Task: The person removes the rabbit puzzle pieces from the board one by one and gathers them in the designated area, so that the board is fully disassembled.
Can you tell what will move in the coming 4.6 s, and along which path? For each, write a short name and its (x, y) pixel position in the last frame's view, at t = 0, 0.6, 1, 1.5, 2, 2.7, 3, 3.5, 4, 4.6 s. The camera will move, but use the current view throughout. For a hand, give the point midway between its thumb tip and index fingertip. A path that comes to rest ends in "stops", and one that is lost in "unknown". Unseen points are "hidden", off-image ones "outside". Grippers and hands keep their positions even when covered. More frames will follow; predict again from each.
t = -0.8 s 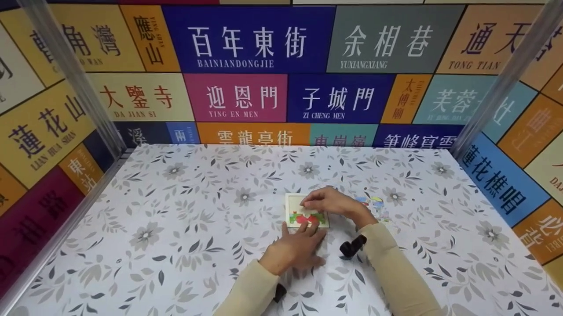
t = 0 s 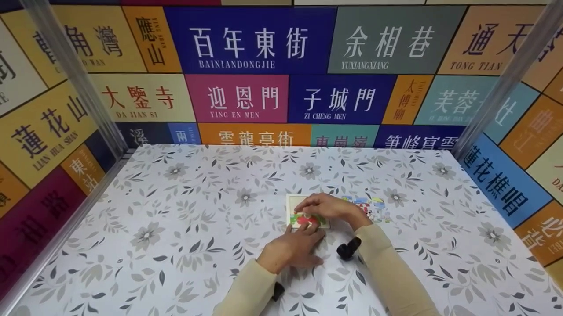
green and red corner puzzle piece: (296, 219) (296, 219) (296, 220) (332, 201) (351, 226) stops
right hand: (305, 206) (305, 206) (302, 207) (337, 187) (358, 212) (353, 208) (342, 198) (320, 202) (319, 208) (318, 209)

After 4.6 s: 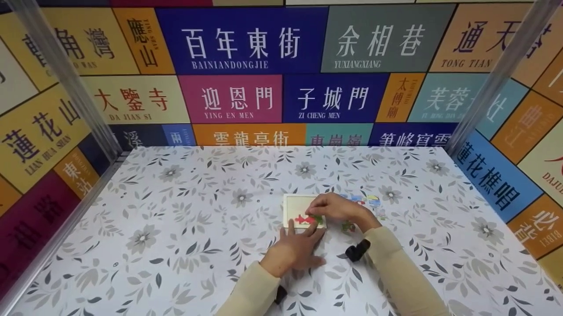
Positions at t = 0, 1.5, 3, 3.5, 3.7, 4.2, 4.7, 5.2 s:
red puzzle piece: (304, 220) (303, 221) (363, 225) stops
right hand: (314, 208) (312, 211) (372, 216) (370, 214) (360, 211) (328, 203) (320, 210) (320, 209)

